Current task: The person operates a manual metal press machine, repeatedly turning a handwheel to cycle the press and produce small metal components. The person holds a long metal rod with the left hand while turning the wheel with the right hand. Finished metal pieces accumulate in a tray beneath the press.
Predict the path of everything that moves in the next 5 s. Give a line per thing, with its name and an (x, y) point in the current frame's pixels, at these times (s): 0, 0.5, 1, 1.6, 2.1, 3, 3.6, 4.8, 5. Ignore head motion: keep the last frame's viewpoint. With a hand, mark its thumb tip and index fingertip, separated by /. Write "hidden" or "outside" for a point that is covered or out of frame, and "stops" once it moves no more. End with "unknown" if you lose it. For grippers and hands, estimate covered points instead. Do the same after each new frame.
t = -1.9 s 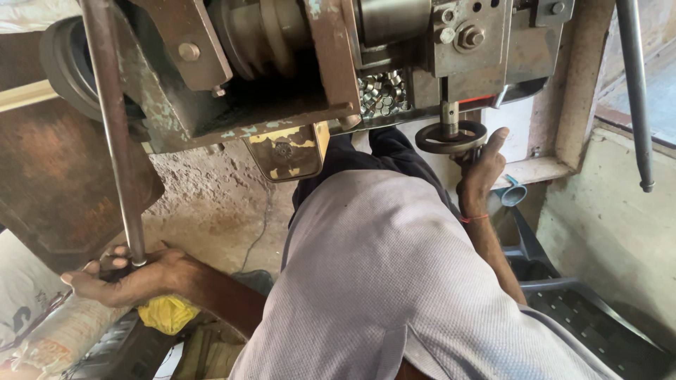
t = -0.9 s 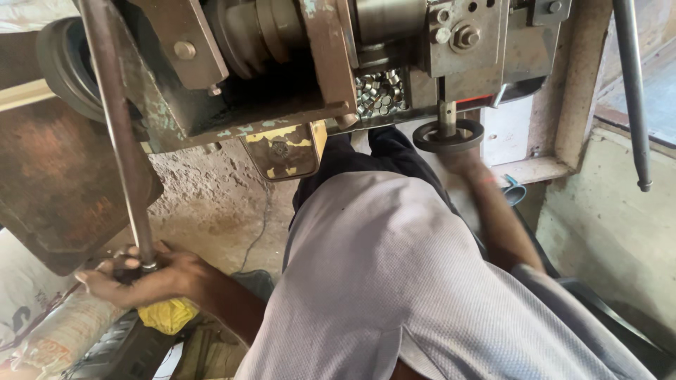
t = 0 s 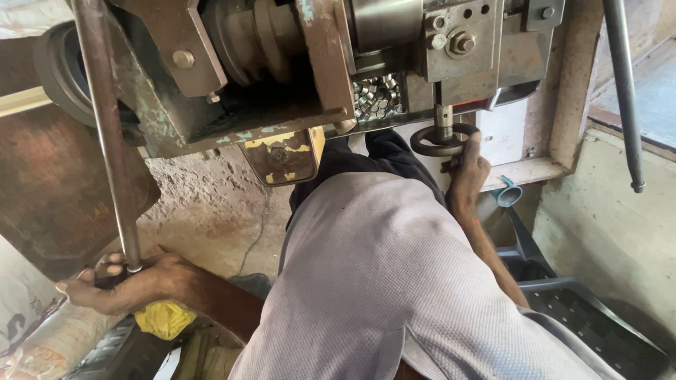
long steel lever with black grip: (109, 135) (113, 136) (112, 137) (115, 136) (110, 136) (115, 138) (122, 140) (112, 139) (111, 139)
left hand: (68, 289)/(88, 277) (67, 290)/(87, 281) (69, 287)/(90, 279) (69, 286)/(93, 277) (68, 288)/(88, 276) (75, 282)/(91, 277) (82, 286)/(105, 278) (73, 284)/(93, 280) (70, 288)/(92, 278)
right hand: (477, 139)/(450, 154) (509, 138)/(472, 161) (461, 141)/(455, 147) (421, 155)/(425, 152) (431, 147)/(425, 154) (413, 146)/(422, 149) (436, 135)/(433, 138) (496, 134)/(456, 141) (507, 135)/(467, 156)

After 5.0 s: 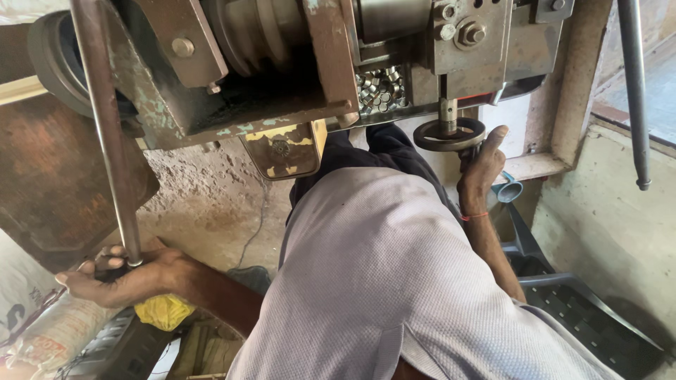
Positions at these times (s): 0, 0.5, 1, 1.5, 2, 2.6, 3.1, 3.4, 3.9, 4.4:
left hand: (68, 281)/(91, 272) (64, 280)/(80, 269) (67, 279)/(92, 273) (69, 280)/(88, 272) (70, 282)/(88, 272) (63, 282)/(88, 273) (96, 277)/(98, 264) (64, 281)/(88, 272) stops
right hand: (510, 133)/(469, 153) (464, 147)/(455, 154) (430, 146)/(431, 139) (427, 150)/(425, 145) (499, 128)/(460, 144) (439, 138)/(433, 136) (439, 135)/(436, 129) (435, 152)/(433, 140) (469, 136)/(447, 153) (506, 132)/(467, 155)

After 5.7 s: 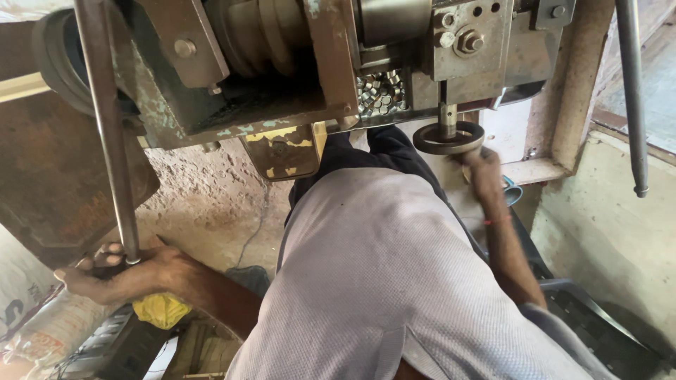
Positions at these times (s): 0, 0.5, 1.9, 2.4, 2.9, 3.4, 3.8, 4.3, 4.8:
left hand: (67, 275)/(88, 268) (67, 278)/(86, 265) (84, 276)/(94, 264) (58, 280)/(87, 270) (59, 280)/(88, 270) (71, 271)/(95, 266) (61, 277)/(85, 268) (62, 283)/(84, 266) (57, 276)/(80, 265)
right hand: (452, 151)/(442, 144) (484, 134)/(453, 144) (437, 136)/(430, 129) (439, 142)/(438, 135) (498, 135)/(462, 132) (464, 142)/(445, 145) (459, 150)/(453, 160) (424, 142)/(423, 140) (415, 150)/(414, 160)

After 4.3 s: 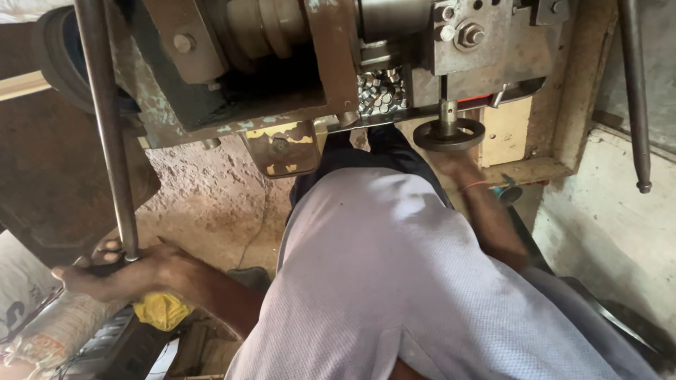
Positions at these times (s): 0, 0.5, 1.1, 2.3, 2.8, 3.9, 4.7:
right hand: (423, 143)/(423, 141) (415, 151)/(413, 160) (503, 127)/(463, 146) (418, 154)/(415, 148) (425, 143)/(419, 156) (446, 133)/(441, 136) (436, 152)/(428, 155)

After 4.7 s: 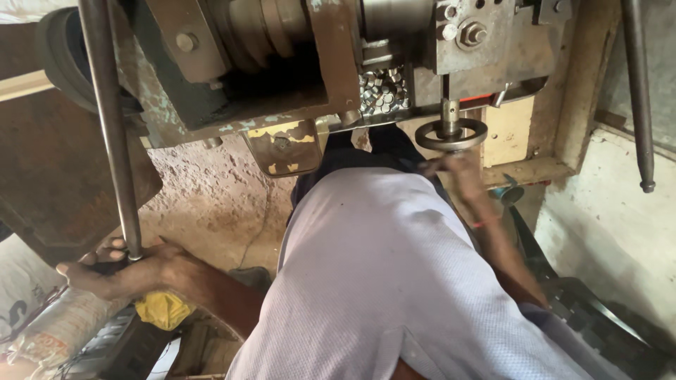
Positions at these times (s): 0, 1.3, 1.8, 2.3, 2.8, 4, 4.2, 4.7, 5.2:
left hand: (62, 273)/(93, 265) (63, 274)/(88, 262) (80, 273)/(95, 260) (65, 273)/(94, 262) (66, 275)/(87, 262) (68, 271)/(91, 261) (85, 278)/(103, 269) (64, 279)/(89, 264) (68, 274)/(89, 264)
right hand: (439, 151)/(432, 154) (415, 140)/(420, 141) (426, 145)/(429, 151) (451, 144)/(441, 148) (492, 136)/(462, 139) (423, 160)/(427, 157) (436, 135)/(438, 126) (445, 139)/(442, 137) (499, 130)/(464, 137)

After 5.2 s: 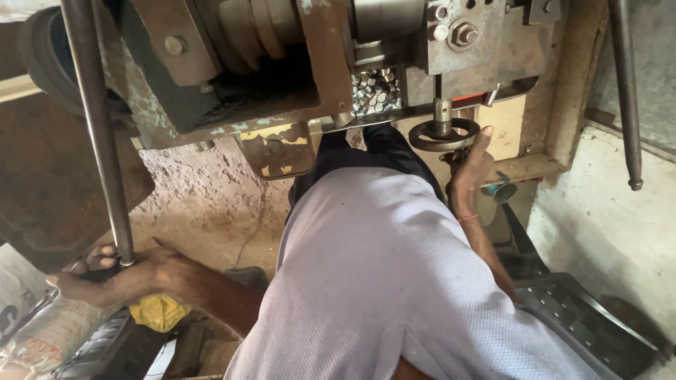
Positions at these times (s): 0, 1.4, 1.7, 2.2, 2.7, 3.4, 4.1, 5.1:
long steel lever with black grip: (101, 130) (109, 133) (109, 131) (108, 134) (111, 134) (116, 134) (103, 134) (106, 132)
left hand: (61, 280)/(82, 269) (60, 283)/(85, 272) (60, 279)/(88, 270) (65, 282)/(85, 270) (67, 278)/(92, 269) (69, 285)/(97, 274) (61, 284)/(86, 272) (63, 284)/(86, 270)
right hand: (493, 131)/(458, 138) (418, 158)/(411, 155) (438, 140)/(435, 140) (492, 133)/(460, 138) (413, 144)/(421, 151) (433, 136)/(433, 129) (435, 141)/(429, 155) (452, 133)/(448, 143)

